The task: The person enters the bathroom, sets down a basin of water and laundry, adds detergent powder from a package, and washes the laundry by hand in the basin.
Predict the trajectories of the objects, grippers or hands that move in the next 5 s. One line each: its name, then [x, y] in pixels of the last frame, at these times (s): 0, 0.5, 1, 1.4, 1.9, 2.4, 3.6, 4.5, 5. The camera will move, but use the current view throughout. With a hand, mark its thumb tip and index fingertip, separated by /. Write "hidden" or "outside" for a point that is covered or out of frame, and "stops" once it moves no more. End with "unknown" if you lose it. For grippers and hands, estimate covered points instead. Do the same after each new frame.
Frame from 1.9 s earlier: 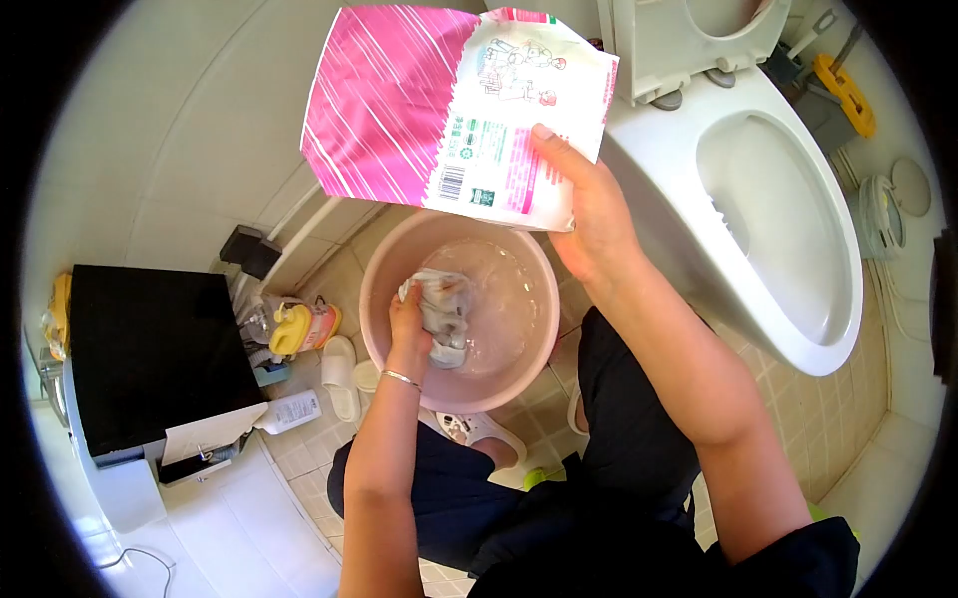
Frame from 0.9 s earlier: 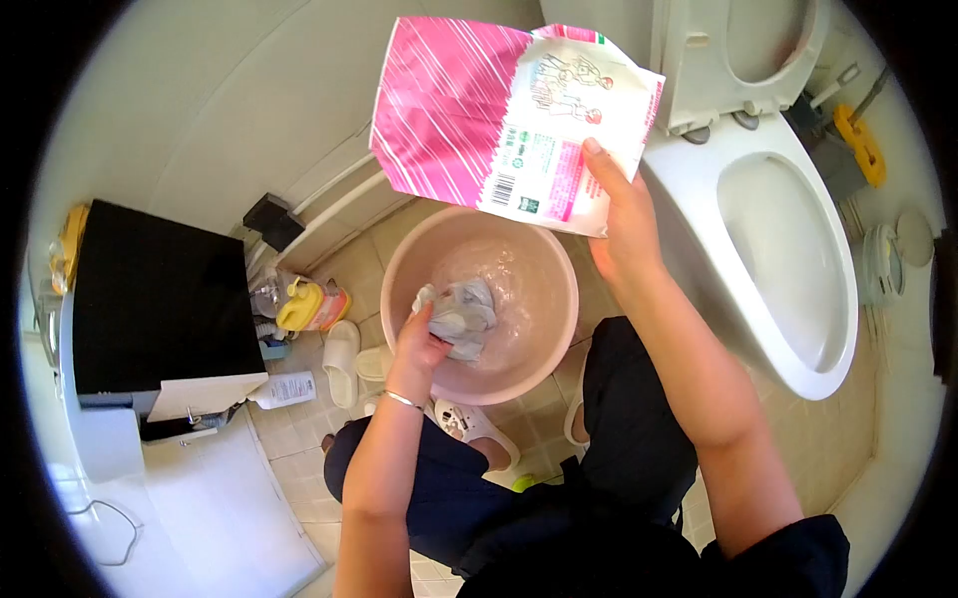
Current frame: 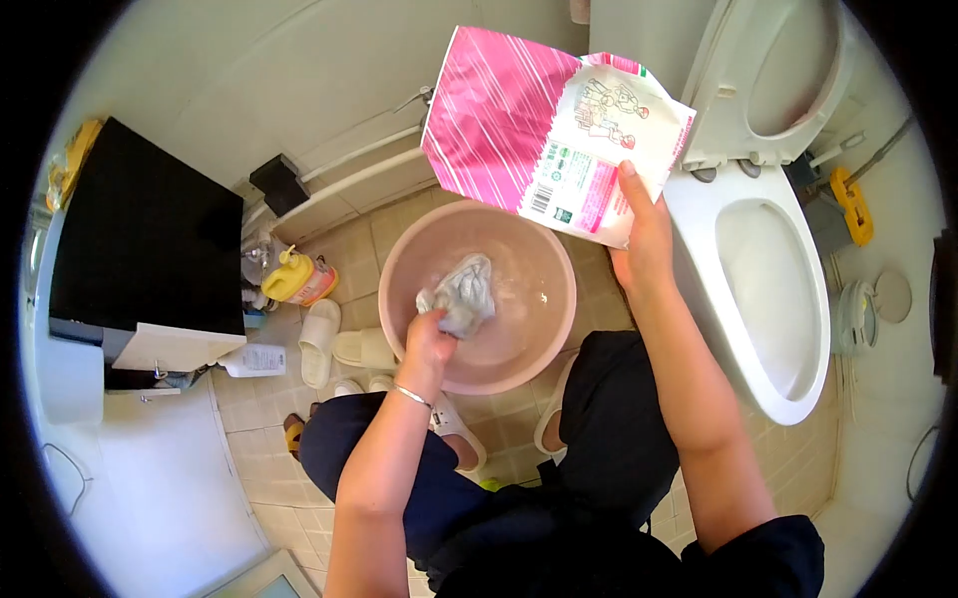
pink and white detergent bag: [554, 135] [509, 182] [512, 185] [513, 185] [503, 201] [500, 206] [504, 248] [498, 256] [491, 263]
left hand: [442, 303]/[448, 292] [441, 321]/[446, 314] [445, 313]/[441, 295] [452, 314]/[442, 281] [453, 299]/[447, 287] [447, 302]/[439, 285] [445, 288]/[449, 279] [449, 313]/[467, 282] [432, 314]/[472, 280]
right hand: [628, 165]/[617, 151] [583, 196]/[592, 171] [582, 200]/[592, 171] [585, 197]/[599, 166] [568, 205]/[591, 167] [552, 223]/[579, 181] [570, 269]/[595, 236] [549, 293]/[578, 260] [555, 287]/[589, 250]

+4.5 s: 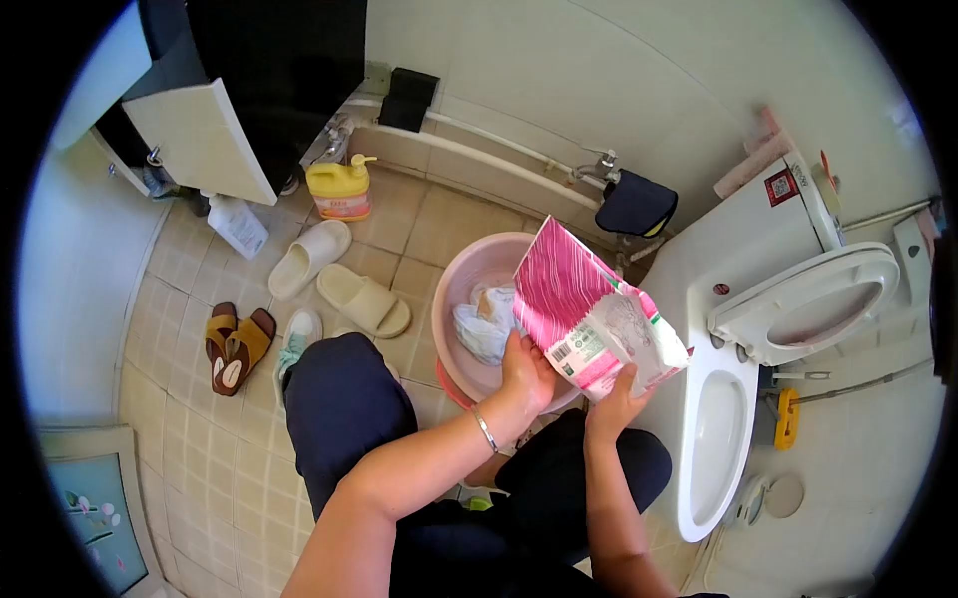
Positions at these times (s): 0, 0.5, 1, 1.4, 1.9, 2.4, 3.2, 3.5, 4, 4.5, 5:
pink and white detergent bag: [594, 311] [591, 314] [589, 303] [591, 293] [600, 317] [595, 294] [602, 307] [602, 313] [724, 334] [734, 334] [735, 339]
left hand: [519, 326]/[544, 311] [521, 320]/[560, 314] [527, 315]/[558, 307] [530, 312]/[563, 303] [534, 332]/[565, 329] [532, 319]/[568, 319] [583, 355]/[579, 341] [586, 375]/[561, 344] [689, 373]/[684, 332] [700, 374]/[687, 323] [485, 332]/[480, 332]
right hand: [624, 360]/[644, 350] [628, 359]/[655, 348] [626, 350]/[646, 340] [622, 340]/[643, 333] [626, 364]/[646, 354] [624, 341]/[639, 332] [633, 360]/[634, 347] [614, 367]/[586, 345] [733, 440]/[756, 430] [729, 452]/[745, 442] [521, 293]/[519, 286]

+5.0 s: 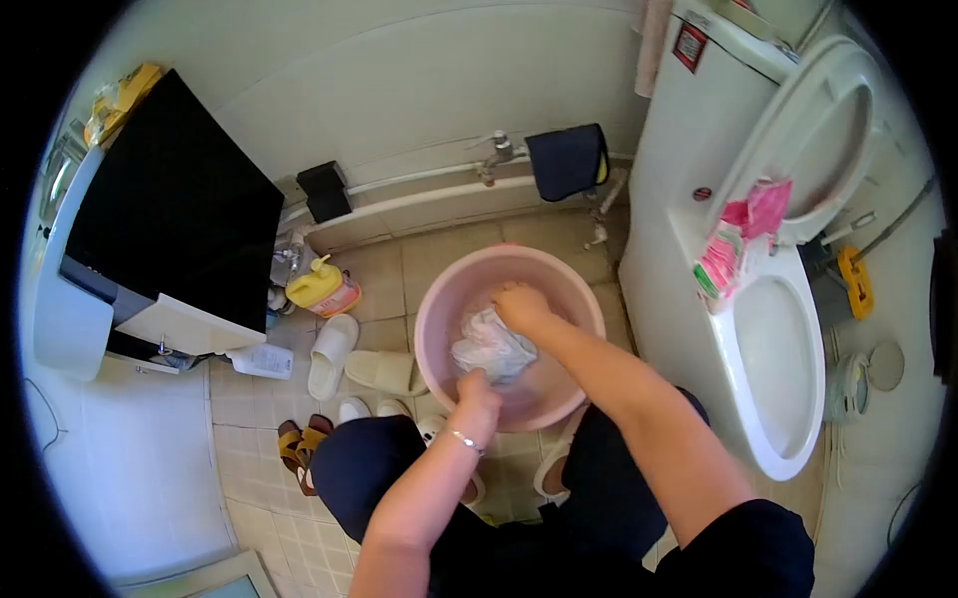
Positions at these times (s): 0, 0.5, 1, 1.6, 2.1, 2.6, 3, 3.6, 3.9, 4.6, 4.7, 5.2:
white garment: [493, 347] [494, 352] [488, 332] [491, 343] [493, 350] [469, 308] [504, 332] hidden hidden [507, 346] [504, 348] [496, 326]
left hand: [484, 359]/[484, 359] [469, 357]/[469, 349] [473, 323]/[488, 324] [485, 329]/[498, 332] [472, 313]/[485, 319] [446, 292]/[471, 296] [488, 310]/[509, 314] [490, 332]/[505, 335] [490, 330]/[507, 335] [504, 335]/[509, 336] [493, 329]/[496, 331] [471, 300]/[477, 314]
right hand: [496, 309]/[495, 302] [506, 326]/[505, 318] [481, 351]/[483, 341] [482, 338]/[485, 343] [510, 300]/[510, 306] [472, 320]/[468, 311] [466, 329]/[475, 334] [476, 330]/[485, 340] [484, 327]/[489, 335] [518, 288]/[516, 307] [513, 304]/[512, 311] [508, 293]/[507, 291]

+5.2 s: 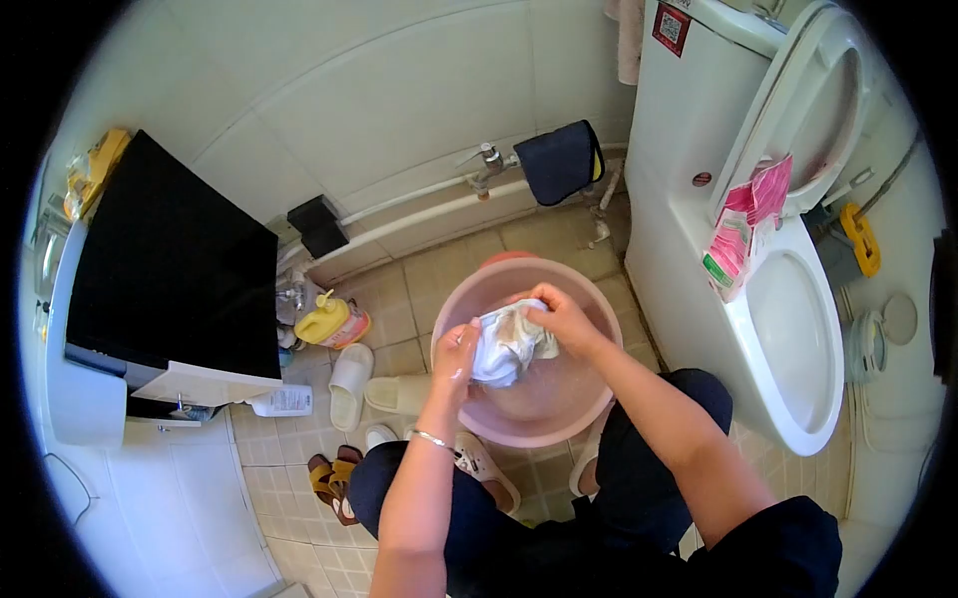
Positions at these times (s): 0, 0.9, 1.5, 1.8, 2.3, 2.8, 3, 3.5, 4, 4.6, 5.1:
white garment: [510, 342] [542, 389] [541, 398] [535, 373] [555, 367] [536, 400] [535, 394] [557, 366] [523, 368] [560, 370] [535, 398]
left hand: [482, 324]/[491, 336] [523, 349]/[535, 355] [525, 349]/[539, 354] [518, 337]/[537, 350] [516, 346]/[527, 351] [521, 345]/[535, 347] [514, 351]/[530, 353] [525, 346]/[538, 350] [498, 336]/[516, 341] [522, 348]/[534, 351] [512, 350]/[529, 352]
right hand: [519, 313]/[518, 310] [507, 339]/[518, 347] [502, 344]/[517, 356] [542, 300]/[543, 317] [496, 365]/[505, 369] [501, 349]/[509, 356] [505, 346]/[511, 353] [497, 361]/[505, 367] [521, 326]/[517, 338] [494, 367]/[504, 373] [499, 350]/[503, 358]

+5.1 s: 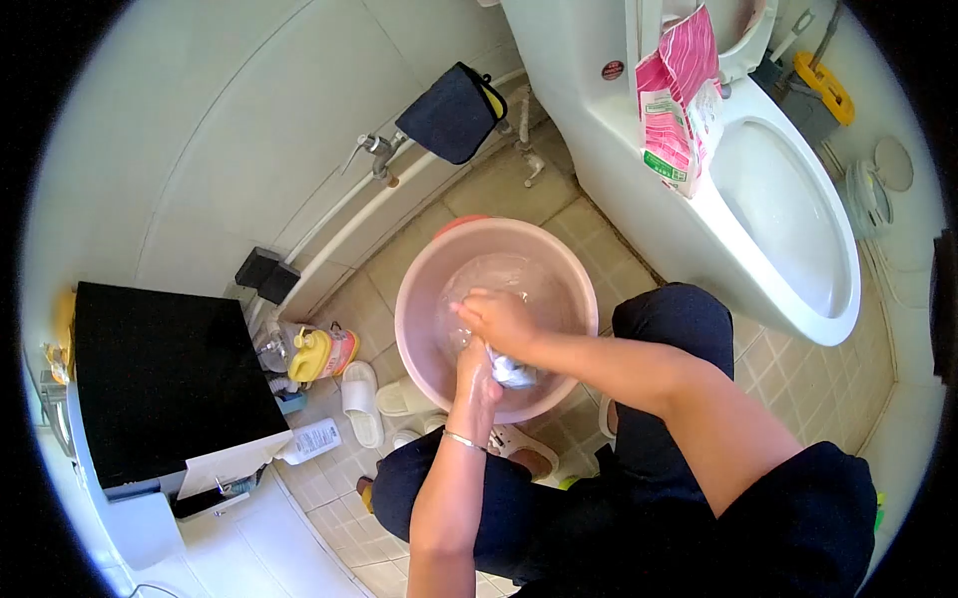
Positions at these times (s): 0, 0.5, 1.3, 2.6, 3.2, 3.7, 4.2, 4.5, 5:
white garment: [512, 369] [513, 365] [518, 337] [511, 369] [498, 350] [518, 341] [501, 384] [512, 344] [498, 374]
left hand: [474, 326]/[494, 322] [485, 316]/[505, 316] [475, 322]/[492, 318] [479, 326]/[493, 319] [456, 319]/[483, 316] [466, 334]/[484, 331] [467, 331]/[487, 328] stops
right hand: [451, 337]/[461, 341] [449, 322]/[470, 330] [444, 358]/[464, 355] [454, 336]/[467, 342] [470, 291]/[479, 299] [449, 360]/[460, 359] [445, 356]/[459, 358] [444, 356]/[457, 356] [440, 343]/[456, 343]

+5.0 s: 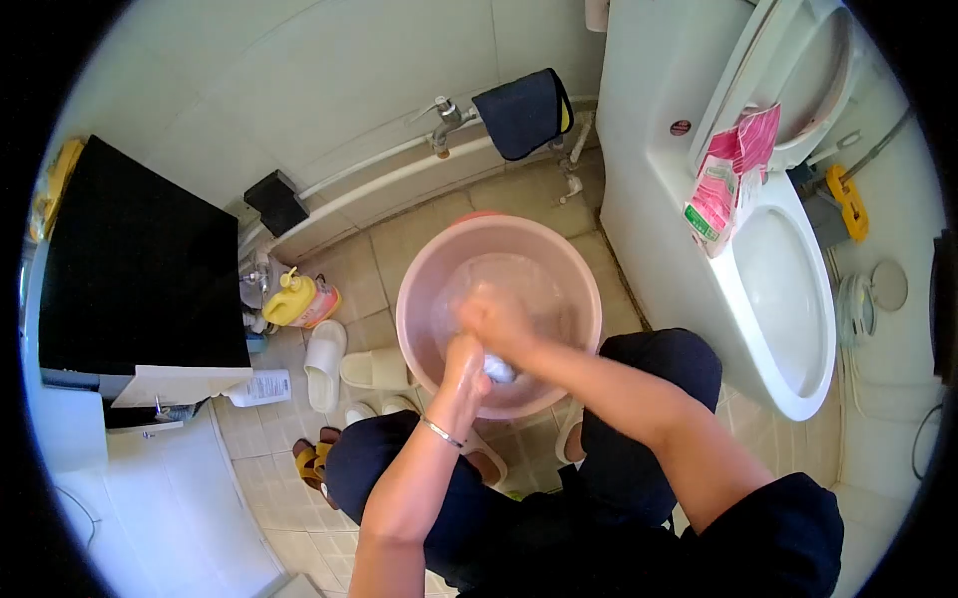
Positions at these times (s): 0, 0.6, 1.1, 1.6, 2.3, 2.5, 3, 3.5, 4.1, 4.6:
white garment: [498, 366] [482, 316] [469, 330] [493, 315] [457, 331] [449, 328] [441, 311] [469, 304] [446, 296] [451, 313]
left hand: [473, 311]/[494, 315] [441, 309]/[447, 300] [435, 310]/[452, 281] [443, 328]/[449, 324] [415, 303]/[424, 287] [400, 303]/[408, 287] [375, 294]/[386, 277] [391, 293]/[394, 275] [384, 287]/[389, 268] [392, 286]/[396, 265]
right hand: [455, 319]/[468, 324] [494, 290]/[491, 276] [481, 294]/[469, 280] [493, 288]/[490, 291] [488, 321]/[480, 307] [486, 312]/[484, 301] [506, 353]/[480, 338] [526, 300]/[514, 293] [537, 293]/[503, 275] [505, 289]/[472, 286]

